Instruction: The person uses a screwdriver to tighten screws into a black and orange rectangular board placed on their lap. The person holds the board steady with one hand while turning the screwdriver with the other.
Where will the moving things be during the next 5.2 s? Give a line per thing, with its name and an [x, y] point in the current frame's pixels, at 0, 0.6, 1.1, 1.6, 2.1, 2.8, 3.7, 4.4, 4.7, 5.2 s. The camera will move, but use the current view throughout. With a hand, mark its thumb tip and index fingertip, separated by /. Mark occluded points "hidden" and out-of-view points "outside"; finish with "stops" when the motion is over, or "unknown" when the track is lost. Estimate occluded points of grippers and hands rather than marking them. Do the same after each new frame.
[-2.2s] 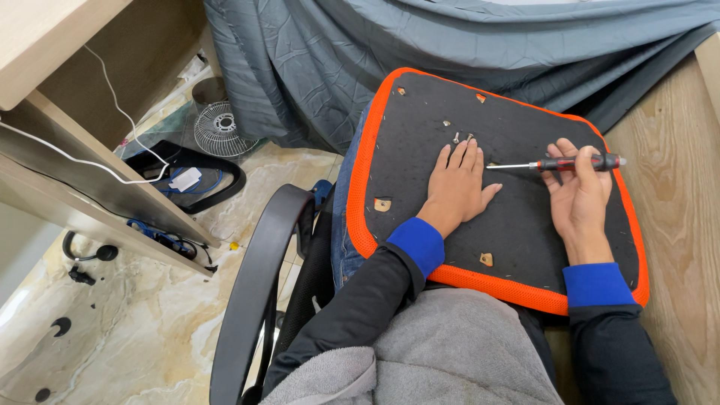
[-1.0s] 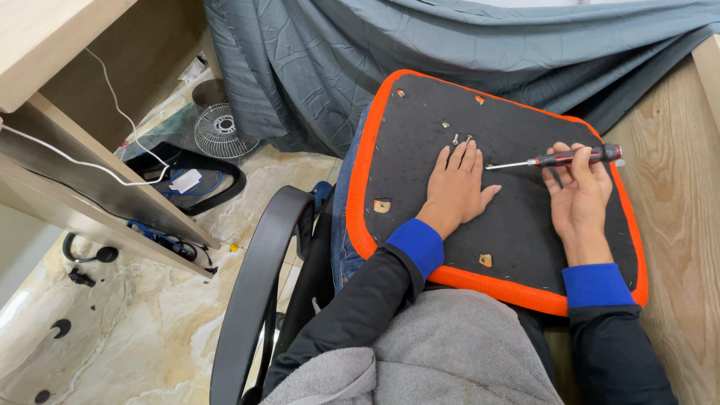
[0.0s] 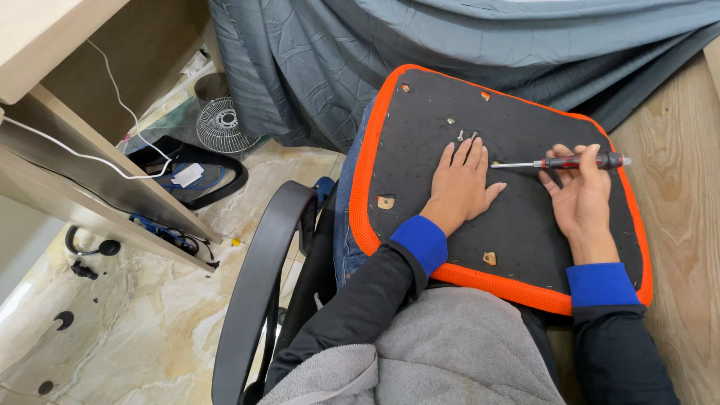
right hand: [599, 145]/[577, 145] [604, 149]/[589, 142] [601, 149]/[595, 139] [594, 146]/[594, 139] [601, 144]/[600, 137] [620, 154]/[605, 140] [593, 156]/[599, 139] [591, 149]/[588, 144] [599, 150]/[593, 142] [602, 149]/[590, 143]

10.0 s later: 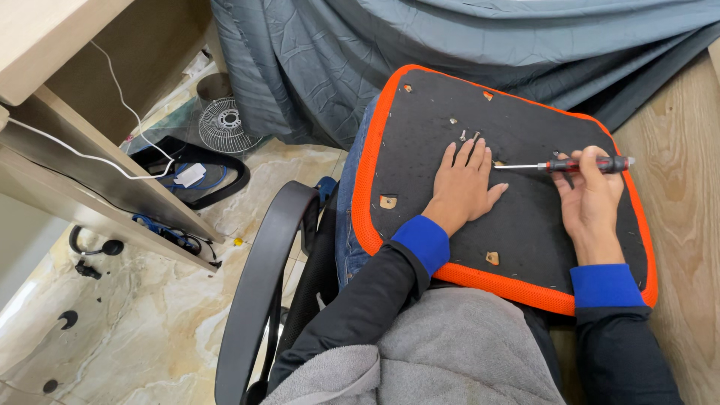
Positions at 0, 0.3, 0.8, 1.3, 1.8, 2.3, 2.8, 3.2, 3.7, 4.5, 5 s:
red and black screwdriver: [567, 165] [564, 153] [565, 157] [564, 152] [569, 150] [571, 149] [572, 153] [571, 154] [570, 163] [570, 149] [570, 149]
right hand: [596, 146]/[592, 148] [589, 153]/[590, 139] [599, 152]/[592, 141] [607, 147]/[593, 140] [606, 146]/[598, 136] [610, 144]/[600, 137] [604, 142]/[603, 137] [605, 143]/[603, 137] [595, 143]/[593, 147] [609, 147]/[601, 135] [606, 145]/[600, 135]

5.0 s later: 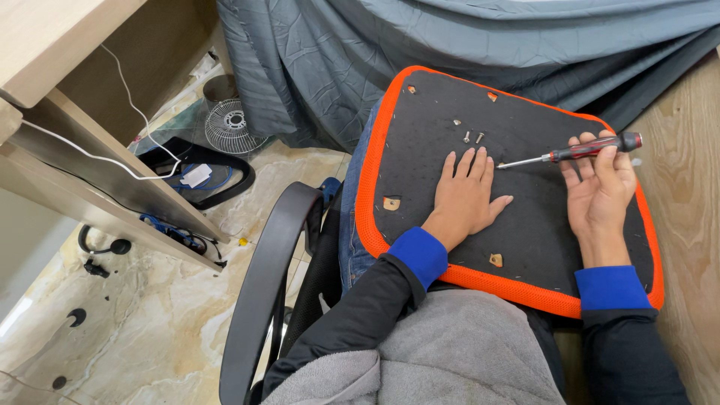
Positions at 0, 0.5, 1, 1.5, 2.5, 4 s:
right hand: [611, 148]/[605, 138] [610, 146]/[605, 142] [606, 145]/[603, 144] [606, 147]/[603, 147] [603, 148]/[591, 145] [611, 152]/[600, 148]

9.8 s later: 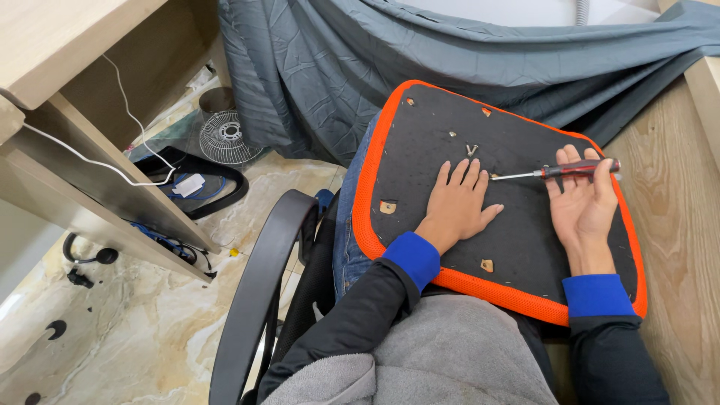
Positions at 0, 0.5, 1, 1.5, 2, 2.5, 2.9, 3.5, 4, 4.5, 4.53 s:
right hand: [605, 164]/[588, 153] [601, 163]/[587, 149] [598, 163]/[585, 148] [593, 161]/[584, 148] [591, 159]/[589, 147] [597, 157]/[592, 150] [591, 158]/[589, 149] [592, 158]/[584, 157] [598, 161]/[584, 150] [589, 164]/[591, 150] [591, 165]/[592, 149]

